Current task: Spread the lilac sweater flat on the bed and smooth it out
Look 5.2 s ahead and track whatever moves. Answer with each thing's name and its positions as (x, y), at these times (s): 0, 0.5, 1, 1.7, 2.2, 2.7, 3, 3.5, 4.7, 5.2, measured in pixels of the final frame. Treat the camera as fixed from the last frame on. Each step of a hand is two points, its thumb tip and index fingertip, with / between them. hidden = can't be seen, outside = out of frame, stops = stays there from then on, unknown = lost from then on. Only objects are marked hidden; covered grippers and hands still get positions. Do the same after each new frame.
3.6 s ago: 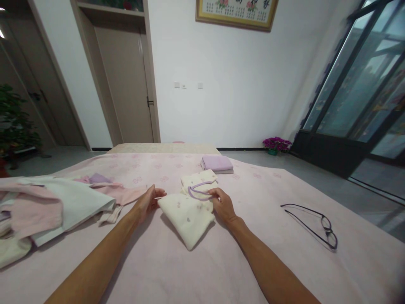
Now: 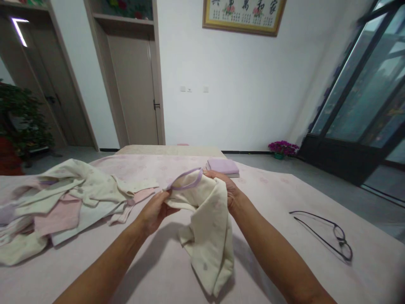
lilac sweater: (223, 165) (223, 165) (223, 165) (223, 165) (210, 163) (205, 196) (201, 221) (203, 215) (214, 237) (141, 221)
cream top with lilac collar: (208, 224) (136, 207) (88, 196) (72, 198) stops

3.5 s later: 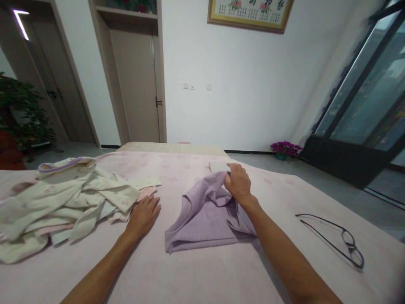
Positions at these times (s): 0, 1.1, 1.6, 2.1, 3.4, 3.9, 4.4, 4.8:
lilac sweater: (208, 216) (219, 239) (142, 221) (74, 205) (61, 206) stops
light grey garment: (218, 167) (218, 167) (218, 167) (218, 167) (225, 166) (214, 162) (202, 194) (191, 199)
left hand: (158, 206)/(159, 200) (191, 225)/(193, 222) unknown
right hand: (226, 176)/(224, 168) (233, 195)/(229, 195) (251, 196)/(249, 193) (248, 197)/(245, 195) (223, 175)/(221, 172) (226, 161)/(226, 161) (217, 176)/(217, 177) (208, 207)/(205, 193)

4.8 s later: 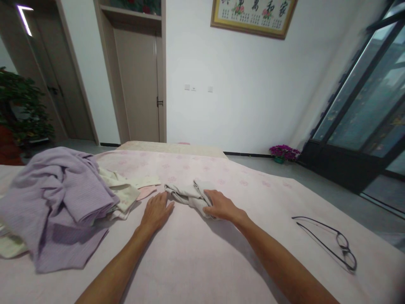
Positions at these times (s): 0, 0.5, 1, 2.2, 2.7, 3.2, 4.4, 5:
light grey garment: (192, 198) (213, 206) (214, 212) (208, 215) (193, 210) hidden (101, 176) (101, 176)
left hand: (172, 202)/(169, 195) (174, 204)/(170, 189) (173, 203)/(170, 190) (187, 222)/(192, 198) (170, 151)/(174, 155) unknown
right hand: (207, 207)/(205, 193) (238, 190)/(236, 182) (204, 200)/(200, 196) (225, 174)/(221, 179) (245, 191)/(239, 192) (235, 206)/(231, 205) (235, 205)/(234, 203) (234, 205)/(235, 201)

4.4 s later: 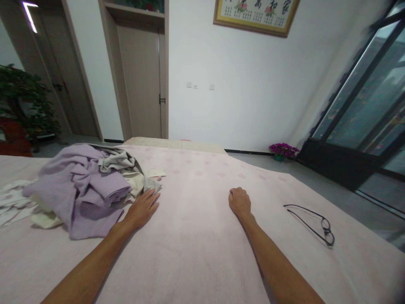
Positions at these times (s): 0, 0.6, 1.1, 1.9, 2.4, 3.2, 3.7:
lilac sweater: (84, 189) (84, 189) (84, 189) (84, 189) (84, 189) (91, 190) (173, 213)
left hand: (157, 203)/(160, 195) (156, 203)/(159, 196) (156, 202)/(158, 196) (153, 202)/(157, 198) (146, 201)/(153, 196) (74, 164)/(73, 170) (186, 196)/(189, 197)

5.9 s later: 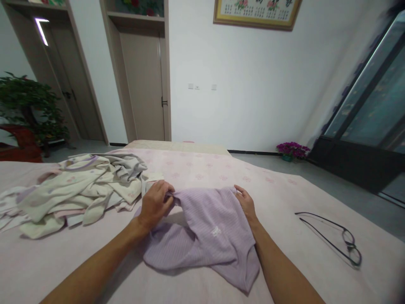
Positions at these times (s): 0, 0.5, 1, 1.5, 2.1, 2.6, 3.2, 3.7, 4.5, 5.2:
lilac sweater: (206, 235) (205, 236) (205, 236) (206, 236) (205, 220) (192, 230) (192, 231) (193, 227) (192, 217) (174, 215)
left hand: (170, 199)/(174, 196) (181, 199)/(182, 200) (147, 188)/(153, 187) (174, 198)/(175, 199) (170, 175)/(170, 175) (165, 191)/(167, 193) (148, 183)/(152, 183) (169, 202)/(167, 204) (186, 179)/(184, 156) (171, 156)/(169, 157)
right hand: (233, 193)/(234, 187) (234, 192)/(229, 184) (232, 192)/(225, 186) (229, 191)/(224, 187) (238, 187)/(231, 177) (236, 197)/(235, 196) (235, 203)/(234, 195) (250, 186)/(248, 186) (203, 170)/(200, 166) (201, 252)/(207, 208)

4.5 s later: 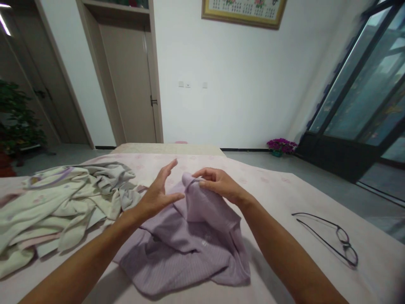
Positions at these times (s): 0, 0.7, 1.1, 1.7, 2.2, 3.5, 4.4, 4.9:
lilac sweater: (190, 238) (169, 232) (167, 217) (181, 200) (205, 224) (204, 229) (207, 224) (207, 224)
light grey garment: (114, 177) (114, 177) (114, 177) (114, 177) (114, 177) (114, 177) (113, 175) (101, 176)
left hand: (181, 193)/(177, 166) (162, 167)/(161, 167) (141, 160)/(139, 160) unknown
right hand: (200, 182)/(196, 177) (202, 273)/(206, 221) (221, 219)/(212, 215) (274, 135)/(269, 141) (221, 182)/(221, 177) (266, 179)/(264, 178) (225, 193)/(227, 185) (225, 192)/(227, 185)

